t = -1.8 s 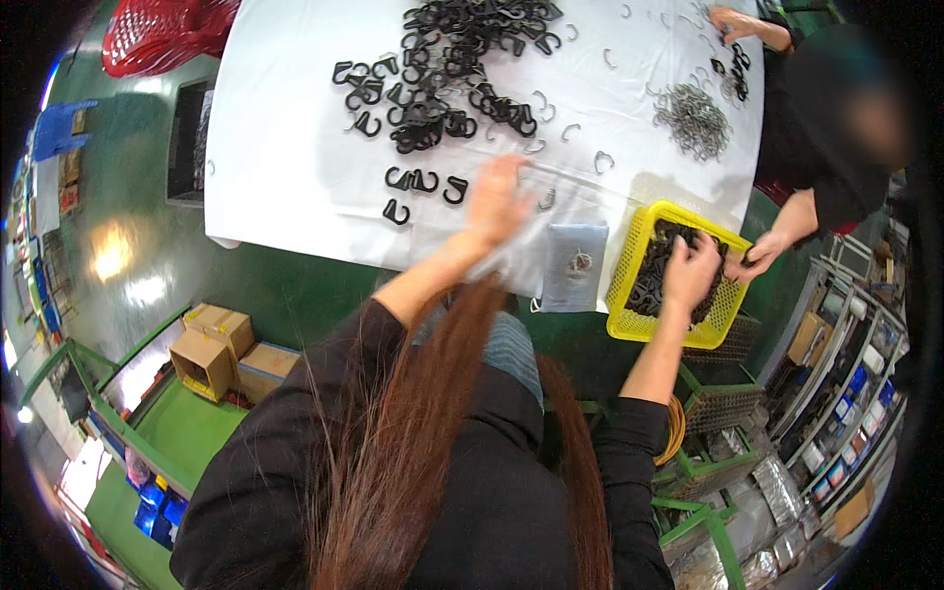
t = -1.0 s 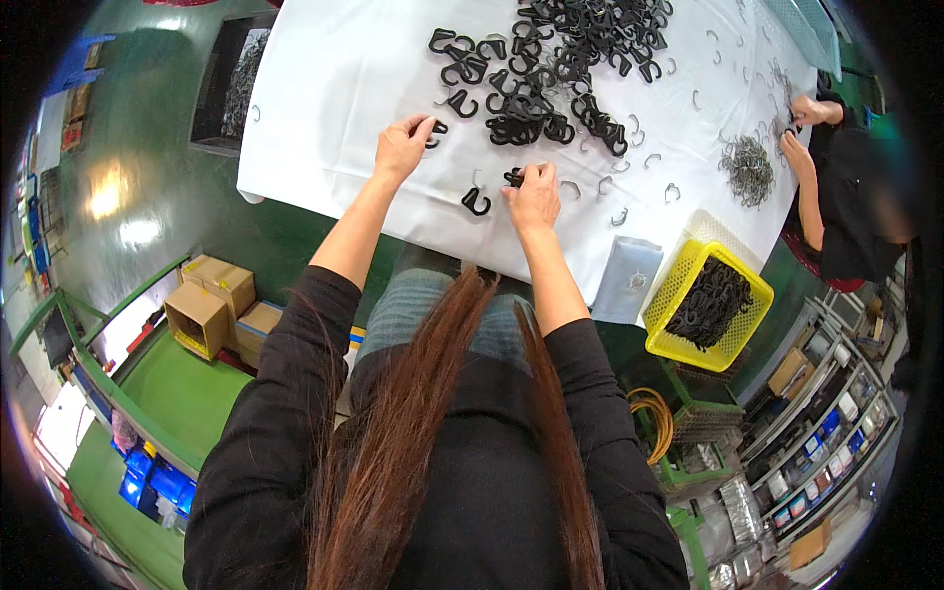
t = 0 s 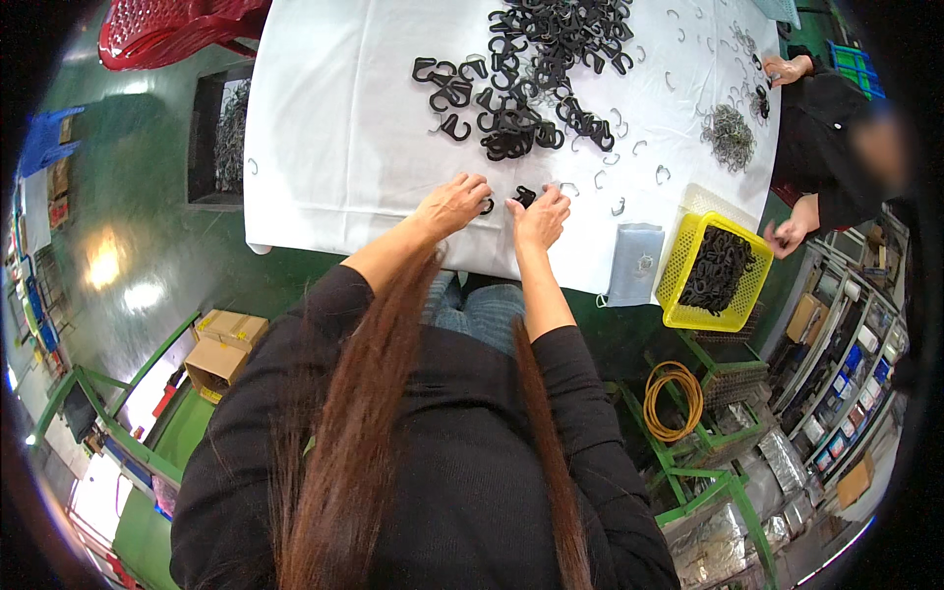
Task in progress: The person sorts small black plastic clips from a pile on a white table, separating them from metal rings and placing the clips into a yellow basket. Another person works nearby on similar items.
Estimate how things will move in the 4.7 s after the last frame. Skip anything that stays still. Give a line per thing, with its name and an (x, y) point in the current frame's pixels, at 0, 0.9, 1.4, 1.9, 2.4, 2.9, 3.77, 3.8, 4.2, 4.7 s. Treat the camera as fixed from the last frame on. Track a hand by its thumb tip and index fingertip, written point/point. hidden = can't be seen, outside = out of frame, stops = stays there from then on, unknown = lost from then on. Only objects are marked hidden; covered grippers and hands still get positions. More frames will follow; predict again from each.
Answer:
bunch of black plastic clips: (482, 202) (450, 183) (437, 165) (403, 137) (394, 114) (395, 110) (368, 123) (369, 123) (373, 119) (377, 121)
black plastic clip: (485, 206) (455, 182) hidden hidden hidden hidden hidden hidden hidden hidden
small bunch of black plastic clips: (524, 196) (522, 199) (453, 160) hidden hidden hidden hidden hidden hidden hidden
black plastic clip: (423, 69) (423, 69) (423, 69) (423, 69) (423, 69) (423, 69) (415, 83) (417, 78) (512, 77) (514, 67)
left hand: (483, 207)/(486, 192) (454, 182)/(460, 176) (436, 141)/(463, 148) (421, 128)/(437, 131) (408, 108)/(424, 109) (404, 100)/(427, 103) (383, 127)/(395, 120) stops
right hand: (511, 204)/(544, 192) (502, 202)/(519, 206) (448, 186)/(460, 168) (482, 85)/(490, 68) (500, 64)/(518, 53) (462, 79)/(470, 77) (420, 90)/(441, 81) (418, 91)/(441, 83) (512, 93)/(527, 87) (505, 86)/(520, 70)

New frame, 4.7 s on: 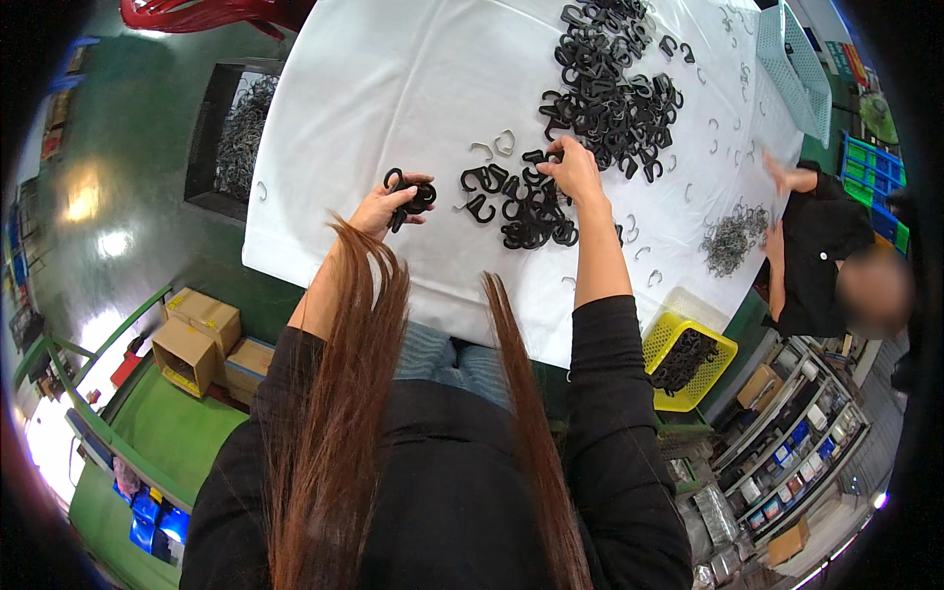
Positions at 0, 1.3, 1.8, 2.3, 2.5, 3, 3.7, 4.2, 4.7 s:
cluster of black plastic clips: (604, 230) (604, 230) (596, 238) (588, 262) (588, 262) hidden hidden hidden hidden
left hand: (414, 190)/(426, 179) (646, 313)/(652, 285) (582, 238)/(592, 216) (567, 243)/(550, 247) (586, 249)/(580, 234) (552, 224)/(557, 222) (563, 254)/(560, 252) (537, 291)/(523, 279) (680, 390)/(698, 359)
right hand: (537, 169)/(554, 153) (690, 353)/(705, 350) (592, 245)/(609, 232) (622, 281)/(619, 281) (637, 273)/(625, 281) (591, 246)/(612, 232) (593, 266)/(602, 263) (579, 269)/(589, 268) (696, 372)/(697, 372)

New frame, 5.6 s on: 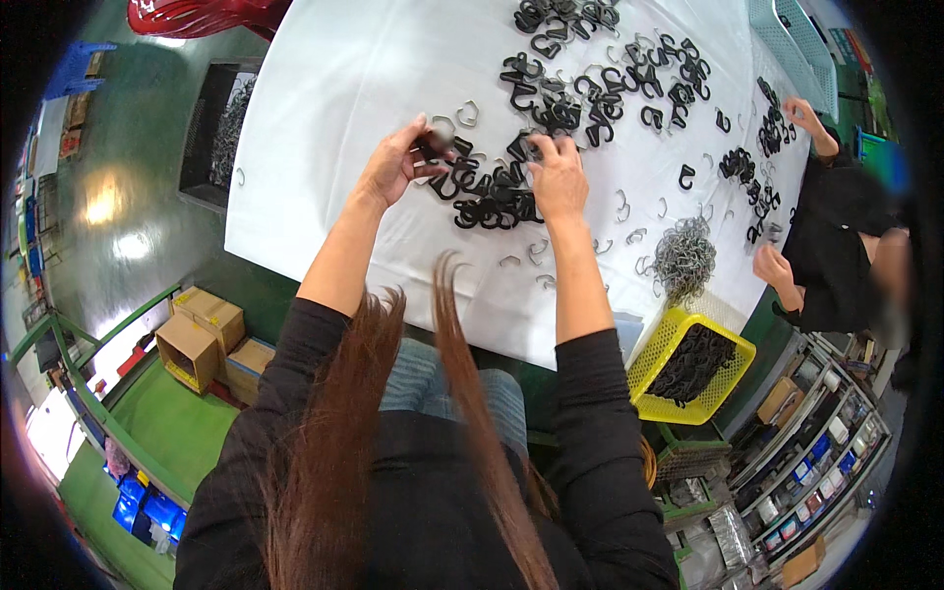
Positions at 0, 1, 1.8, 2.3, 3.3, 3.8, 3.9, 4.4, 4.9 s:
bunch of black plastic clips: (431, 146) (391, 194) (410, 218) (396, 223) (400, 235) (397, 240) (394, 250) (388, 267) (377, 264)
small bunch of black plastic clips: hidden hidden (464, 232) (464, 232) (464, 232) (467, 238) (463, 239) (475, 254) (433, 183)
left hand: (422, 121)/(437, 133) (390, 166)/(405, 161) (392, 186)/(420, 180) (374, 197)/(397, 192) (382, 208)/(407, 196) (380, 217)/(403, 207) (383, 223)/(406, 217) (379, 240)/(401, 228) (368, 239)/(390, 226)
right hand: (534, 165)/(534, 145) (457, 165)/(473, 142) (506, 182)/(519, 177) (489, 174)/(510, 159) (527, 182)/(537, 175) (462, 246)/(487, 230) (464, 244)/(488, 226) (476, 255)/(502, 234) (428, 185)/(450, 171)

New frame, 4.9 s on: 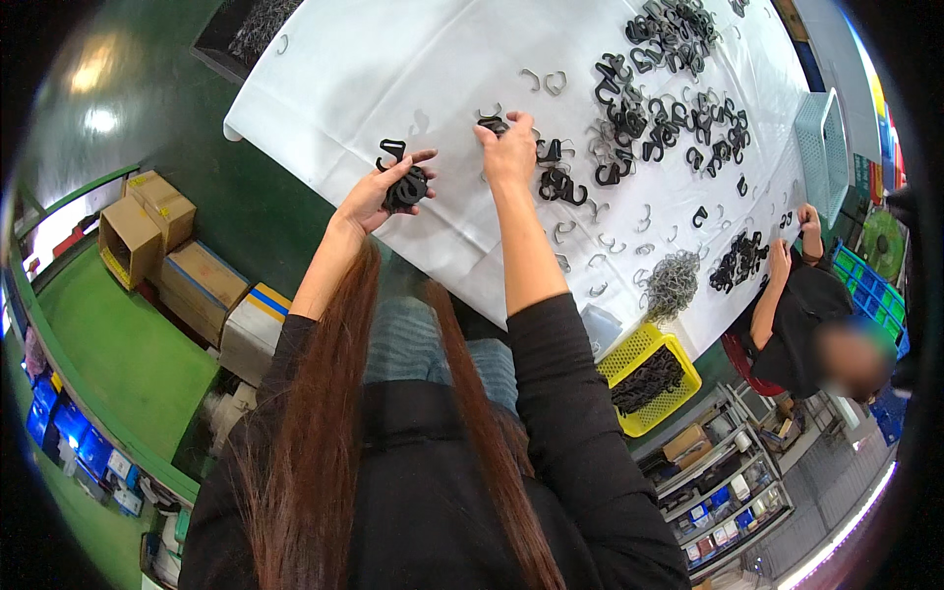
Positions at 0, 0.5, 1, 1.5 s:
small bunch of black plastic clips: (496, 128) (492, 139) (492, 151) (651, 404)
black plastic clip: (491, 125) (490, 137) (490, 151) hidden
left hand: (409, 157)/(430, 154) (421, 145)/(441, 147) (432, 151)/(446, 151) (650, 394)/(644, 360)
right hand: (482, 129)/(508, 125) (472, 144)/(492, 140) (483, 150)/(492, 147) (641, 391)/(650, 394)

